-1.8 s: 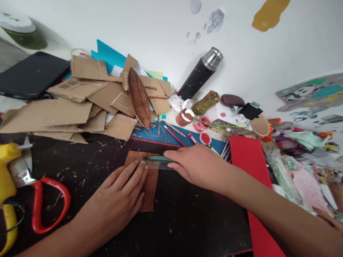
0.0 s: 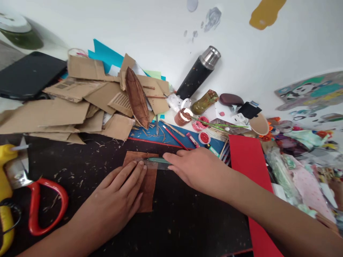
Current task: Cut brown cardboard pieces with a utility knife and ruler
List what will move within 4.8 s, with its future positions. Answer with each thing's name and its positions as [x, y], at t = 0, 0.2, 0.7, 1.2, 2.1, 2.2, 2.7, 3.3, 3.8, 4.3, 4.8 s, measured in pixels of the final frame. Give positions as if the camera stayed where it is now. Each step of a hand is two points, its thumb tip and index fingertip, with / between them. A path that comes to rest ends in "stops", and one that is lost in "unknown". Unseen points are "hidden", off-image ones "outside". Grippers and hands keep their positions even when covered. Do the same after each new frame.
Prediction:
dark green utility knife: [163, 161] [163, 160] [166, 161] [168, 161] [166, 160] [168, 160] [170, 161] [166, 160] [175, 160] [172, 162] [174, 160]
right hand: [171, 166]/[167, 158] [170, 165]/[166, 158] [174, 165]/[169, 159] [176, 166]/[170, 159] [173, 165]/[171, 161] [174, 165]/[172, 161] [176, 166]/[172, 161] [176, 164]/[173, 161] [181, 165]/[177, 159] [177, 168]/[172, 161] [178, 166]/[171, 157]

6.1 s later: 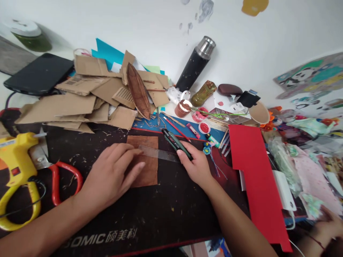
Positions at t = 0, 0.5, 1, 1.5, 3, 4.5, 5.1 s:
dark green utility knife: [177, 144] [179, 144] [178, 144] [179, 141] [174, 133] stops
left hand: [143, 162]/[142, 155] [139, 158]/[141, 156] [145, 169]/[154, 160] [144, 169]/[151, 156] [146, 175]/[152, 157] [144, 175]/[155, 150] [143, 177]/[156, 153]
right hand: [178, 150]/[173, 143] [179, 150]/[175, 143] [179, 151]/[174, 143] [180, 146]/[174, 139] [175, 140]/[170, 132] [175, 136]/[170, 128] [175, 138]/[170, 129]

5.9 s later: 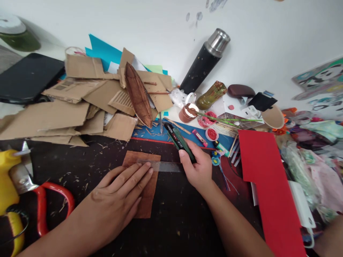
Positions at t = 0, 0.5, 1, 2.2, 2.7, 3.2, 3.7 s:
dark green utility knife: [180, 143] [180, 143] [180, 146] [173, 166] [170, 164] [168, 163] [167, 162]
right hand: [180, 151]/[176, 141] [181, 151]/[177, 141] [181, 154]/[176, 145] [177, 173]/[171, 162] [176, 169]/[170, 159] [175, 168]/[173, 162] [173, 167]/[172, 161]

